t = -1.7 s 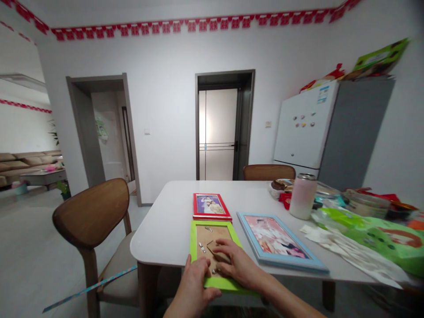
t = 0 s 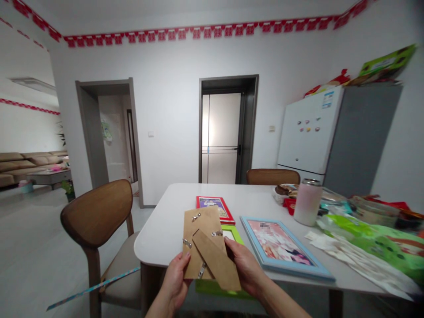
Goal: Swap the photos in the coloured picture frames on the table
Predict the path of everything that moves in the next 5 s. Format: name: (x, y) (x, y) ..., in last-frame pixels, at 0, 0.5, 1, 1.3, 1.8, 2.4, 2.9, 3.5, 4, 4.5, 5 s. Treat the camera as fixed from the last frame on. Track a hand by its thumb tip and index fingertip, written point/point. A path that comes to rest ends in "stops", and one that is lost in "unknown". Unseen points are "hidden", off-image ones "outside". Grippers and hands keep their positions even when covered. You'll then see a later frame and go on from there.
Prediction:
brown backing board with stand: (205, 243) (205, 246) (185, 238) (167, 246) (164, 247) stops
photo of woman in pale gown: (229, 238) (229, 238) (229, 238) (223, 255) (226, 251) (195, 246) (192, 255) (191, 246) (223, 245) (229, 255) (226, 254)
left hand: (194, 253)/(196, 251) (194, 254)/(196, 255) (175, 245)/(175, 250) (159, 248)/(158, 250) (187, 253)/(182, 234) (179, 250)/(176, 234) (174, 269)/(170, 254) (188, 265)/(197, 249) (205, 251)/(203, 241) (216, 289)/(213, 263) (218, 293)/(214, 263)
right hand: (225, 234)/(214, 237) (222, 236)/(210, 242) (229, 243)/(227, 238) (246, 256)/(242, 246) (245, 248)/(246, 230) (251, 251)/(245, 239) (246, 258)/(246, 258) (223, 256)/(217, 244) (238, 239)/(232, 231) (240, 241)/(233, 237) (237, 240)/(231, 239)

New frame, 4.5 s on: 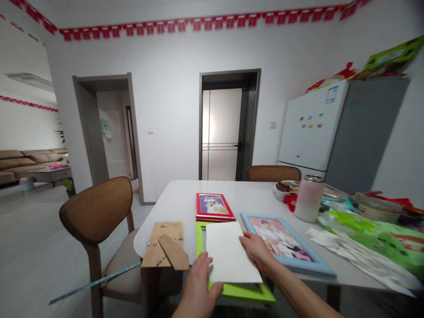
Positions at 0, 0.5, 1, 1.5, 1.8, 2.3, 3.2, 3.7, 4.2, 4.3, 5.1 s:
brown backing board with stand: (164, 244) (164, 244) (164, 244) (164, 244) (165, 244) (192, 244) (226, 255) (229, 257) stops
left hand: (216, 286)/(213, 259) (218, 290)/(214, 260) (224, 306)/(218, 270) (212, 306)/(211, 265) (157, 272)/(157, 248) (185, 270)/(186, 249) (229, 305)/(224, 282) (227, 300)/(223, 275) (225, 300)/(222, 278) (224, 299)/(222, 276) (224, 300)/(220, 281)
right hand: (241, 237)/(233, 234) (237, 237)/(231, 236) (236, 238)/(237, 240) (228, 241)/(229, 236) (181, 254)/(181, 244) (209, 260)/(202, 247) (244, 260)/(238, 255) (245, 248)/(242, 250) (248, 252)/(244, 255) (241, 251)/(236, 253) (212, 254)/(215, 265)

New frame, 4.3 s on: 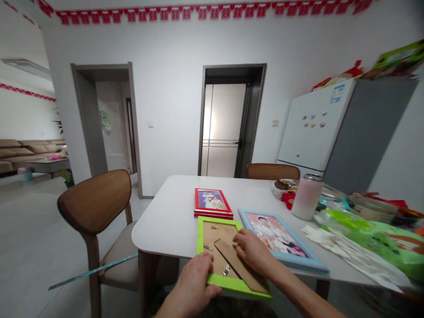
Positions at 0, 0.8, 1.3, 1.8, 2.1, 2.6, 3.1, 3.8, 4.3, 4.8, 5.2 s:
lime green picture frame: (226, 253) (224, 253) (222, 253) (222, 254) (222, 253) (223, 251) (230, 238) (266, 224) (279, 222) (276, 230) (275, 231)
brown backing board with stand: (225, 252) (224, 252) (222, 252) (221, 253) (220, 251) (222, 249) (230, 237) hidden hidden hidden hidden
photo of woman in pale gown: hidden hidden hidden hidden hidden hidden hidden (266, 223) (279, 221) (276, 230) (275, 230)
left hand: (218, 289)/(217, 268) (218, 290)/(215, 272) (218, 294)/(216, 267) (218, 295)/(215, 267) (214, 290)/(213, 268) (215, 289)/(216, 267) (239, 270)/(241, 252) (241, 214)/(229, 201) (260, 239)/(257, 224) (254, 245)/(247, 227) (209, 228)/(204, 221)
right hand: (236, 245)/(232, 247) (208, 247)/(210, 257) (213, 226)/(214, 229) (214, 222)/(215, 224) (223, 257)/(217, 262) (236, 292)/(221, 272) (257, 247)/(249, 241) (263, 249)/(255, 248) (299, 228)/(292, 224) (292, 227)/(291, 220) (212, 217)/(208, 208)

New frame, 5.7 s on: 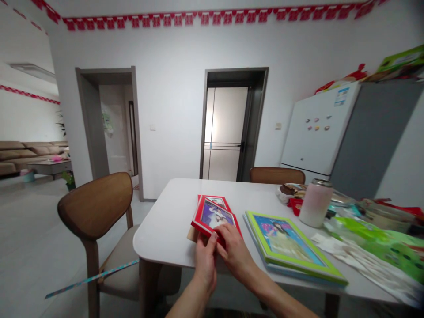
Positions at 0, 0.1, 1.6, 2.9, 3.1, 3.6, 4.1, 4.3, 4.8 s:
red picture frame: (217, 220) (215, 223) (224, 260) (221, 258) stops
wedding couple photo with purple background: (217, 218) (216, 221) hidden hidden hidden hidden hidden hidden (221, 254)
brown backing board with stand: (192, 234) (193, 232) (223, 259) (220, 257) (220, 257) (220, 255) (222, 250) (207, 239) (174, 245)
left hand: (213, 231)/(210, 225) (217, 236)/(213, 228) (221, 306)/(216, 269) (222, 309)/(215, 266) (222, 308)/(213, 265) (223, 306)/(216, 275) (216, 278)/(206, 248) (196, 248)/(192, 234) (160, 248)/(160, 237)
right hand: (216, 241)/(212, 233) (217, 251)/(214, 239) (235, 247)/(231, 248) (210, 234)/(210, 236) (213, 233)/(213, 233) (223, 261)/(221, 248) (231, 255)/(224, 247) (216, 247)/(212, 237) (240, 257)/(237, 247)

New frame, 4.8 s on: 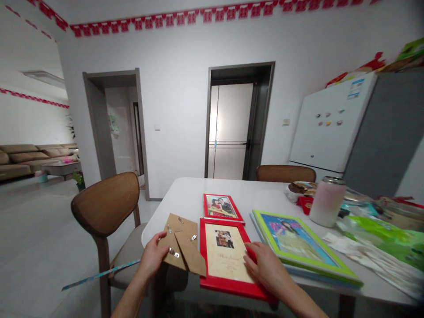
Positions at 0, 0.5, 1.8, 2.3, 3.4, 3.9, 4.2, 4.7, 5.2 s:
wedding couple photo with purple background: (228, 252) (228, 252) (200, 247) (203, 248) (239, 249) (233, 250) stops
brown backing board with stand: (181, 243) (181, 247) (177, 246) (177, 246) (177, 246) (177, 246) (177, 246) (180, 244) (222, 250)
left hand: (167, 246)/(167, 234) (166, 249)/(165, 236) (177, 257)/(174, 240) (192, 267)/(192, 247) (221, 268)/(216, 246) (226, 281)/(222, 256) (227, 281)/(225, 258) (166, 270)/(167, 247) (217, 279)/(216, 252)
right hand: (247, 255)/(244, 246) (253, 258)/(248, 246) (256, 257)/(250, 250) (225, 248)/(222, 237) (249, 239)/(238, 231) (241, 237)/(241, 239) (240, 241)/(243, 238) (182, 266)/(185, 250) (241, 270)/(231, 255)

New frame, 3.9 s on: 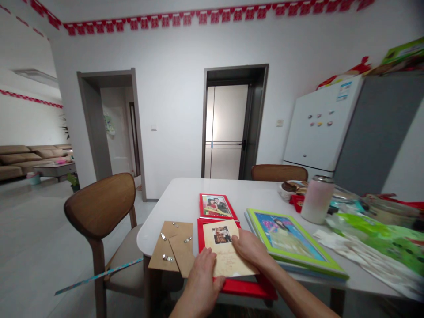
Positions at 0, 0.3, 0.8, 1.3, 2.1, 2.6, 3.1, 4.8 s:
brown backing board with stand: (173, 246) (173, 246) (173, 243) (214, 248) (228, 250) (230, 252) (229, 250) (225, 257)
left hand: (220, 279)/(216, 255) (221, 279)/(219, 256) (161, 270)/(162, 247) (211, 277)/(210, 251) (230, 294)/(220, 260) (230, 296)/(221, 268) (228, 293)/(219, 263) (240, 317)/(237, 275)
right hand: (235, 235)/(235, 238) (234, 239)/(237, 236) (177, 265)/(180, 249) (234, 267)/(225, 254) (237, 246)/(237, 250) (239, 250)/(240, 255) (232, 280)/(227, 285) (227, 227)/(225, 231)

